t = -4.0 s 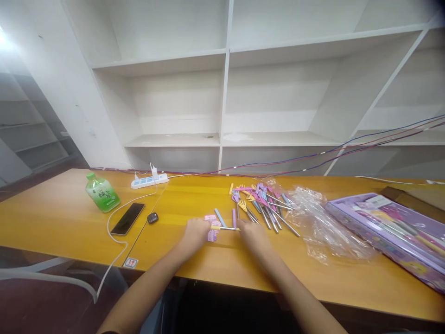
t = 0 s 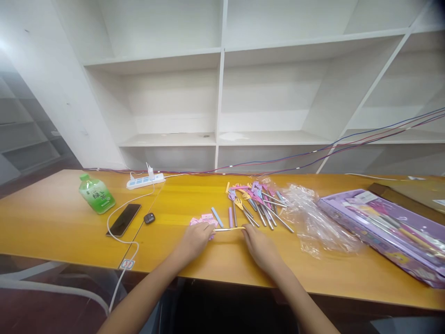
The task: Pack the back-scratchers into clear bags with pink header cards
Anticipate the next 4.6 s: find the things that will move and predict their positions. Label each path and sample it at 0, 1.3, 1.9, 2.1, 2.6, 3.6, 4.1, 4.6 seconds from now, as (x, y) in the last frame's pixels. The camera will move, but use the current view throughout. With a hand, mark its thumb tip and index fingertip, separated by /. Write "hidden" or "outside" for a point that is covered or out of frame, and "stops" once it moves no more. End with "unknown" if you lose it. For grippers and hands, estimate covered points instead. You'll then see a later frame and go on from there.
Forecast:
yellow telescopic back-scratcher: (227, 229) (249, 228) (248, 232) (248, 228) (228, 196) (217, 201) (219, 204) (219, 206)
left hand: (212, 232)/(214, 230) (166, 226)/(167, 225) (164, 228)/(165, 226) (164, 223)/(167, 221) (212, 199)/(210, 201) (208, 207)/(208, 207) (209, 209)/(210, 209) (211, 211)/(211, 211)
right hand: (244, 230)/(243, 232) (348, 235)/(351, 247) (349, 247)/(352, 248) (350, 237)/(352, 241) unknown

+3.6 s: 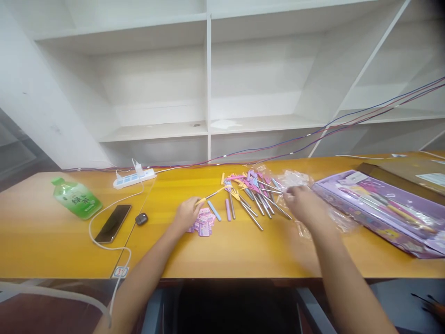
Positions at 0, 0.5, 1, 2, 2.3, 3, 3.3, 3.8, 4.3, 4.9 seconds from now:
yellow telescopic back-scratcher: (211, 195) (213, 198) (213, 200) (204, 190) (211, 191) (230, 195) (208, 202) (213, 197) (213, 201) (202, 193)
clear plastic bag: hidden (311, 202) (310, 199) (269, 178) (179, 191) (169, 193) (157, 194) (161, 192) (169, 191) (158, 188)
right hand: (281, 193)/(285, 194) (324, 205)/(342, 207) (320, 215)/(332, 217) (270, 176)/(277, 179) (207, 199)/(207, 205) (234, 188)/(224, 191) (210, 202)/(212, 208) (217, 198)/(215, 200) (215, 201)/(212, 202) (220, 198)/(220, 199)

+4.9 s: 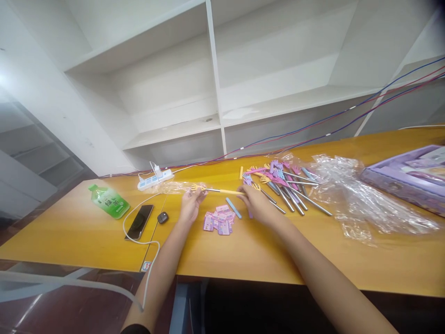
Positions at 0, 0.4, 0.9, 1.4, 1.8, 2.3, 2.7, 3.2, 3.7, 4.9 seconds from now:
yellow telescopic back-scratcher: (218, 190) (213, 194) (202, 199) (198, 199) (196, 193) (199, 191) (201, 192) (200, 192) (205, 193) (209, 200)
clear plastic bag: (174, 188) (175, 190) (185, 199) (191, 196) (192, 190) (195, 187) (197, 188) (198, 189) (202, 189) (206, 196)
left hand: (202, 189)/(199, 189) (209, 195)/(203, 191) (223, 204)/(217, 196) (228, 209)/(224, 203) (217, 197)/(224, 199) (224, 208)/(225, 206) (221, 204)/(223, 201) (219, 203)/(219, 197) (225, 208)/(226, 203) (228, 224)/(224, 210)
right hand: (238, 195)/(239, 196) (234, 198)/(236, 201) (227, 203)/(229, 201) (225, 206)/(225, 208) (225, 208)/(223, 207) (225, 211)/(221, 206) (228, 208)/(226, 208) (230, 211)/(222, 209) (227, 211)/(226, 213) (225, 213)/(230, 225)

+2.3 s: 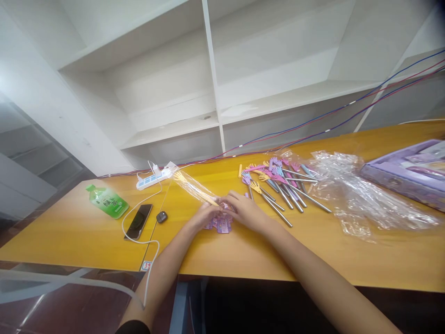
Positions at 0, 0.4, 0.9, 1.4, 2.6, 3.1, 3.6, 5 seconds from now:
yellow telescopic back-scratcher: (197, 190) (199, 191) (198, 190) (203, 192) (207, 199) (215, 208) (229, 226) (225, 239)
clear plastic bag: (193, 186) (195, 187) (196, 188) (201, 188) (204, 195) (214, 204) (229, 221) (225, 237)
left hand: (223, 206)/(223, 205) (219, 203)/(222, 200) (218, 201)/(218, 195) (224, 207)/(225, 202) (227, 222)/(223, 209) (225, 244)/(231, 229) (225, 211)/(226, 207) (214, 196)/(213, 196)
right hand: (224, 210)/(219, 204) (227, 207)/(224, 206) (229, 210)/(220, 207) (225, 210)/(224, 212) (223, 211)/(229, 224) (228, 197)/(231, 206) (223, 202)/(230, 208) (215, 217)/(219, 223)

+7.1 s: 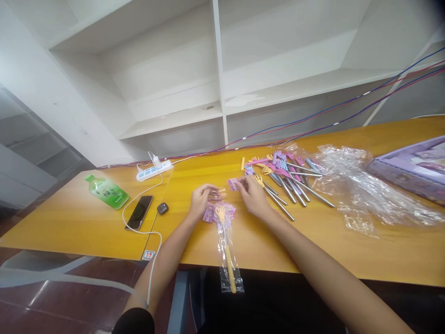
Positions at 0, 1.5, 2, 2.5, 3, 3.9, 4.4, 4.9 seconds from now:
pink header card: (233, 185) (224, 193) (223, 197) (222, 198) (226, 202) (222, 191) (220, 192) (223, 195)
left hand: (212, 188)/(216, 190) (220, 192)/(221, 189) (223, 194)/(222, 188) (221, 191)/(220, 188) (224, 193)/(222, 188) (223, 193)/(222, 192) (224, 193)/(222, 193) (225, 193)/(224, 196)
right hand: (236, 182)/(238, 185) (229, 193)/(224, 191) (227, 197)/(223, 196) (227, 202)/(221, 200) (229, 193)/(229, 193) (229, 195)/(227, 197) (226, 198)/(225, 201) (224, 195)/(235, 202)

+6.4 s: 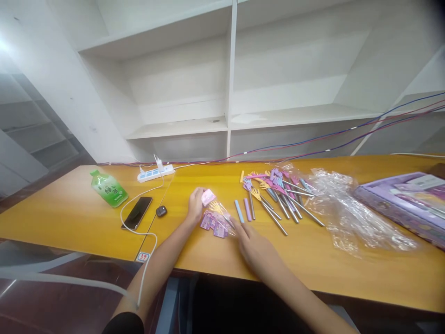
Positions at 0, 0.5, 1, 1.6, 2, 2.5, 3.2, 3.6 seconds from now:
yellow telescopic back-scratcher: (228, 222) (329, 214) (430, 206) (433, 209) stops
clear plastic bag: (225, 219) (326, 211) (426, 203) (429, 207) stops
pink header card: (208, 197) (305, 193) (401, 189) stops
purple telescopic back-scratcher: (250, 198) (250, 198) (250, 198) (250, 198) (249, 196) (249, 186) (254, 189) (256, 188)
purple handle grip: (248, 210) (248, 210) (248, 210) (248, 210) (248, 210) (248, 210) (228, 199) (222, 197)
left hand: (203, 188)/(205, 192) (207, 188)/(212, 194) (209, 190)/(213, 196) (216, 197)/(217, 201) (218, 201)/(220, 203) (230, 210)/(229, 206) (222, 203)/(224, 203) (218, 201)/(222, 199)

